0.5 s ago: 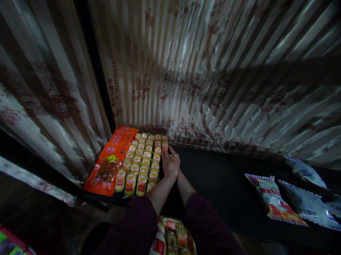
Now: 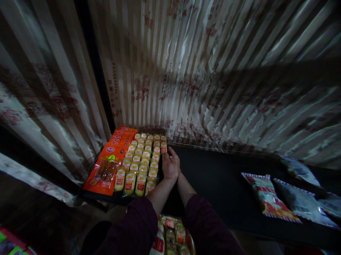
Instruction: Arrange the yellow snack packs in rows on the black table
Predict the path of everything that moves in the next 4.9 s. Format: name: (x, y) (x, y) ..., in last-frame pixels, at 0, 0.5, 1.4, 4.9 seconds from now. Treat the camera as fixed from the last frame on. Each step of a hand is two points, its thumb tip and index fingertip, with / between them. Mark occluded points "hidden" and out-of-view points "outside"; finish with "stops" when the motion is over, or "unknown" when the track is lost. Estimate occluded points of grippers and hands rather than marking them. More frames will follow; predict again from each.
left hand: (169, 158)/(167, 152) (173, 167)/(173, 161) (174, 206)/(173, 196) outside/(170, 247)

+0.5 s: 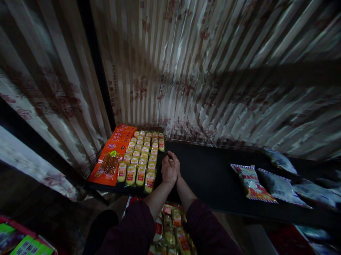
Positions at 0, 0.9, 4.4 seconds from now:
left hand: (170, 160)/(170, 155) (171, 191)/(170, 184) (167, 234)/(167, 226)
right hand: (168, 159)/(165, 153) (168, 186)/(163, 178) (182, 239)/(176, 222)

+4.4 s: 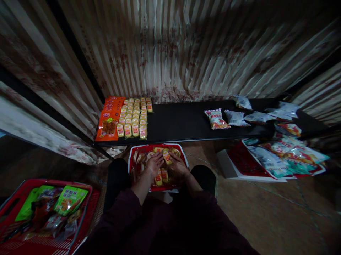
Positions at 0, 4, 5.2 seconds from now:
right hand: (170, 158)/(166, 153) (163, 160)/(163, 156) unknown

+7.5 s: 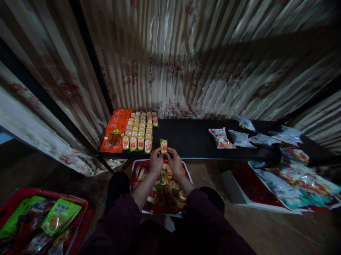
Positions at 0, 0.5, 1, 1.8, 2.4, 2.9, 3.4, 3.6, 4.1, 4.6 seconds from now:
yellow snack pack with red label: (164, 147) (162, 142) (161, 138) (160, 130) (159, 127) (159, 125) (158, 123) stops
left hand: (160, 155)/(162, 148) (160, 151)/(162, 144) (160, 147)/(162, 140) (161, 139)/(163, 135) (161, 134)/(162, 131) (160, 132)/(160, 129) (160, 130)/(161, 126) (163, 129)/(162, 125) (165, 131)/(166, 126) (165, 128)/(164, 124)
right hand: (166, 153)/(166, 149) (165, 148)/(165, 145) (164, 144)/(164, 141) (162, 138)/(162, 135) (162, 135)/(161, 131) (161, 133)/(161, 129) stops

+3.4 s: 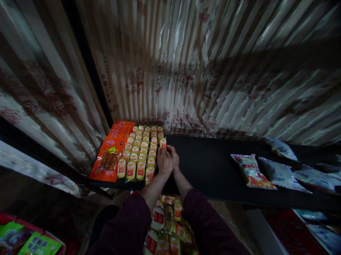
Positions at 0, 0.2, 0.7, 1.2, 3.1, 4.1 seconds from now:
left hand: (165, 152)/(167, 146) (169, 151)/(169, 145) (172, 152)/(174, 145) (172, 150)/(171, 143) (166, 152)/(165, 146) (170, 189)/(171, 181)
right hand: (165, 153)/(166, 147) (166, 152)/(165, 147) (166, 152)/(164, 147) (166, 153)/(164, 147) (165, 147)/(166, 141) (170, 181)/(166, 172)

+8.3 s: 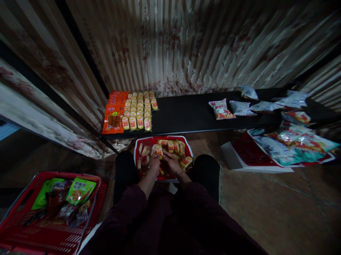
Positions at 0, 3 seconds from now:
right hand: (163, 156)/(163, 151) (163, 149)/(164, 145)

